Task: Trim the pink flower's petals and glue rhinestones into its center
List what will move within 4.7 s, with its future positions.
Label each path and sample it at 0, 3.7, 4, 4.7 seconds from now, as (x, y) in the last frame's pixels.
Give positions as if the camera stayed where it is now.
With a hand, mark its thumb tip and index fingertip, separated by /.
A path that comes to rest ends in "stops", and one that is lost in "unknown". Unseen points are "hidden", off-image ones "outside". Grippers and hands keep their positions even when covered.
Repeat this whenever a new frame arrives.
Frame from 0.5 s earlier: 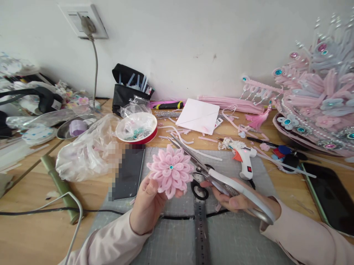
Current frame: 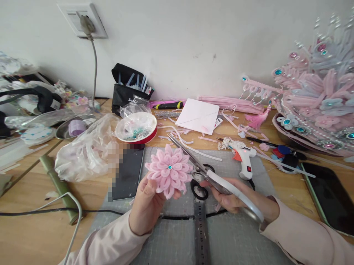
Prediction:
pink pipe-cleaner flower: (169, 170) (157, 168) (159, 168) (162, 170)
left hand: (155, 181)/(170, 173) (141, 155)/(149, 162) unknown
right hand: (223, 206)/(201, 187) (219, 198)/(201, 192) (219, 187)/(204, 186) (220, 188)/(205, 187)

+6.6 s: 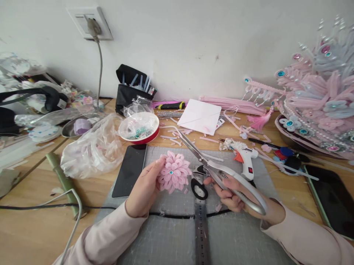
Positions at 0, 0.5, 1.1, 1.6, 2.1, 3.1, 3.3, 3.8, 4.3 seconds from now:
pink pipe-cleaner flower: (173, 172) (172, 171) (173, 171) (174, 174) (174, 172) (175, 180) (175, 184) (174, 184) (177, 188)
large silver scissors: (212, 169) (213, 168) (213, 168) (213, 167) (214, 168) (208, 168) (205, 167) (196, 168) (196, 168)
left hand: (166, 158)/(173, 160) (161, 155)/(172, 157) (163, 157)/(171, 159) (170, 163)/(173, 163) (175, 165)/(174, 171) (181, 179)/(179, 171) (181, 184)/(179, 173) (178, 184)/(179, 171) (180, 186)/(181, 175)
right hand: (221, 180)/(207, 184) (221, 179)/(207, 184) (221, 179)/(208, 183) (221, 179)/(208, 183) (221, 179)/(207, 183) (205, 181)/(210, 177) (205, 177)/(209, 170) (156, 110)/(160, 115) (134, 122)/(134, 116)

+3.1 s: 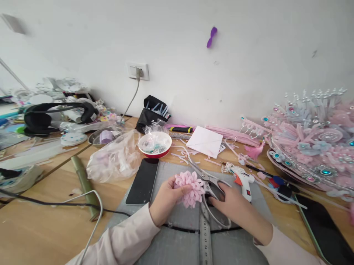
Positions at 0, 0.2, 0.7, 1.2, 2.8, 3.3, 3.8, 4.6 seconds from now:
pink pipe-cleaner flower: (189, 188) (189, 191) (188, 192) (190, 195) stops
large silver scissors: (213, 184) (211, 183) (205, 179) stops
small clear plastic bag: (154, 130) (154, 130) (154, 130) (152, 129) (150, 127) (162, 131) (163, 131) hidden
right hand: (209, 196)/(213, 194) (209, 193)/(212, 188) (178, 133)/(178, 137) (153, 139)/(153, 134) (162, 129)/(162, 130) (173, 138)/(168, 138) (168, 135)/(172, 138) unknown

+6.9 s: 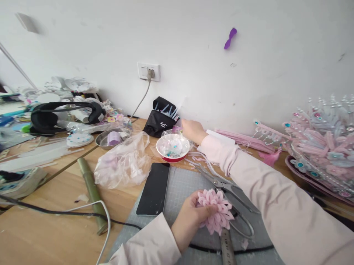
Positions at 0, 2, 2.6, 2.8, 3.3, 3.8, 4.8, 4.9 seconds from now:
pink pipe-cleaner flower: (215, 211) (215, 211) (210, 201) (209, 202) (195, 183) (174, 170) (188, 179) (189, 180)
large silver scissors: (223, 188) (223, 188) (223, 188) (223, 188) (223, 188) (223, 188) (223, 188) (233, 194)
small clear plastic bag: (174, 133) (168, 142) (173, 139) (173, 143) stops
left hand: (221, 207)/(213, 200) (221, 206)/(214, 201) (213, 195)/(212, 193) (211, 193)/(210, 192) (196, 179)/(195, 175) (174, 165)/(174, 163) (187, 172)/(189, 169) (188, 174)/(190, 170)
right hand: (185, 130)/(182, 126) (167, 148)/(168, 144) (179, 127)/(175, 128) (204, 133)/(196, 130) (220, 191)/(232, 201) (179, 182)/(181, 185) (243, 229)/(264, 259) (241, 220)/(256, 248)

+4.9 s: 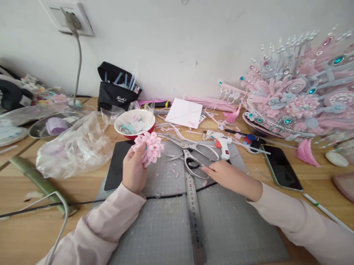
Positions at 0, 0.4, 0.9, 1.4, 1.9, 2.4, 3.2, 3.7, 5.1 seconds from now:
pink pipe-cleaner flower: (148, 147) (147, 147) (156, 154) (172, 170) (171, 168) (171, 168) (169, 164) (170, 163) (162, 155)
large silver scissors: (190, 149) (186, 141) (181, 138) (177, 131) stops
white and orange hot glue gun: (221, 142) (221, 142) (221, 142) (221, 142) (221, 142) (221, 142) (221, 141) (222, 141) (223, 167)
left hand: (145, 142)/(150, 138) (146, 141)/(150, 140) (155, 148)/(157, 146) (170, 161)/(171, 160) (169, 159)/(170, 158) (169, 159)/(171, 159) (169, 156)/(170, 156) (171, 156)/(170, 157) (163, 154)/(161, 149)
right hand: (202, 168)/(213, 182) (196, 152)/(202, 161) (164, 129)/(172, 137) (144, 134)/(150, 142) (144, 137)/(148, 139) (144, 136)/(148, 137) (220, 147)/(230, 157) (222, 147)/(229, 157) (213, 183)/(211, 178)

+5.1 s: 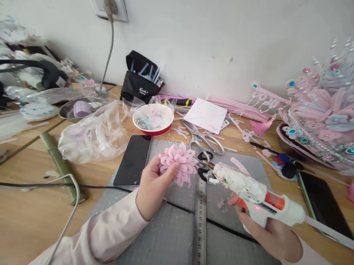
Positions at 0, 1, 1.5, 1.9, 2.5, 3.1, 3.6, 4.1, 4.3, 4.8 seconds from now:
pink pipe-cleaner flower: (178, 163) (179, 165) (179, 165) (179, 166) (186, 175) (187, 178) (184, 173) stops
white and orange hot glue gun: (256, 199) (249, 198) (246, 197) (265, 165) (244, 159) stops
tiny rhinestone: hidden hidden hidden hidden hidden hidden (194, 138) (215, 178) (216, 178) (215, 181)
left hand: (181, 163)/(177, 155) (181, 164)/(179, 158) (181, 163)/(178, 157) (181, 163)/(179, 156) (185, 170)/(185, 164) (187, 172)/(187, 164) (185, 168)/(184, 162) (185, 170)/(182, 165) stops

